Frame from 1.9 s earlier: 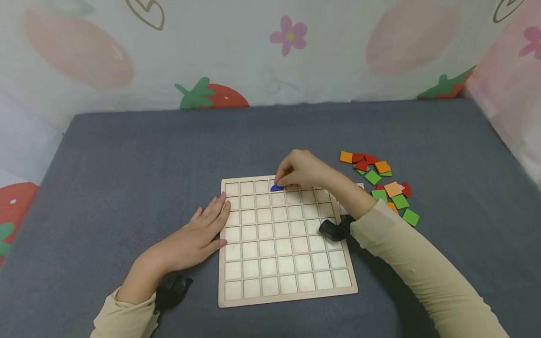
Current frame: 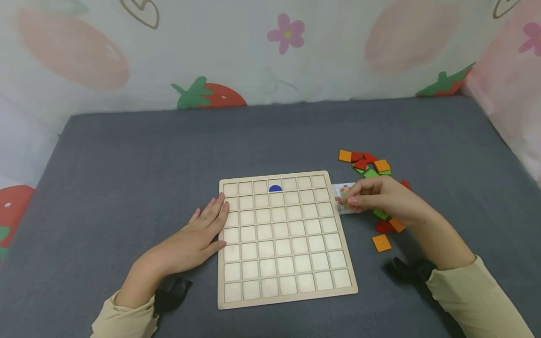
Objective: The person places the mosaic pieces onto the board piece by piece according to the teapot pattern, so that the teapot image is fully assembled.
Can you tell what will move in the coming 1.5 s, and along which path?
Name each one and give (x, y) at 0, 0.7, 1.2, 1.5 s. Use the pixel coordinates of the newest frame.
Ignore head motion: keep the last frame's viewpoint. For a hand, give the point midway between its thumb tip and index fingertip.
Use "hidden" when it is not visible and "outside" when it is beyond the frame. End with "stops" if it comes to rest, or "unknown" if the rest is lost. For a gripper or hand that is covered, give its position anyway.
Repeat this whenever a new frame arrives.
right hand: (339, 198) (339, 202) (342, 199) (357, 182)

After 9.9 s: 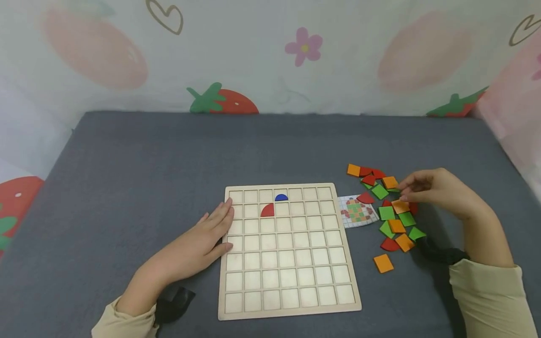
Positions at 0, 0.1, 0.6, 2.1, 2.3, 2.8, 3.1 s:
orange square tile: (400, 207) (400, 207) (398, 206) (395, 193) (392, 191) (377, 192) (359, 193)
right hand: (387, 192) (391, 192) (390, 198) (387, 189) (384, 187) (369, 188) (353, 189)

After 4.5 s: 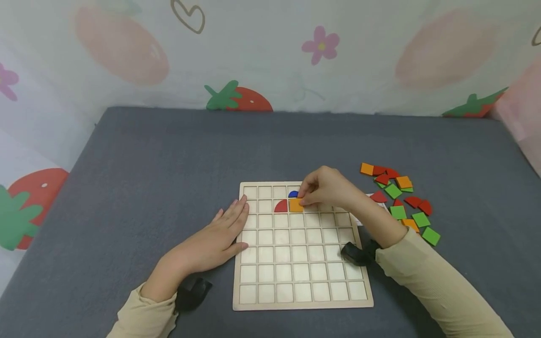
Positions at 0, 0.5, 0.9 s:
right hand: (295, 200) (295, 191) (301, 190)

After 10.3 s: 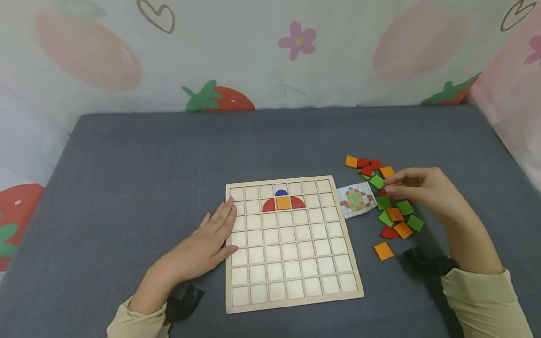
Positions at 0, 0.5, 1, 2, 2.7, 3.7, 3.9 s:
green square tile: (383, 203) (383, 203) (382, 202) (383, 204) (389, 192) (370, 197) hidden
right hand: (374, 186) (377, 191) (373, 195) (374, 200) (384, 188) (364, 190) unknown

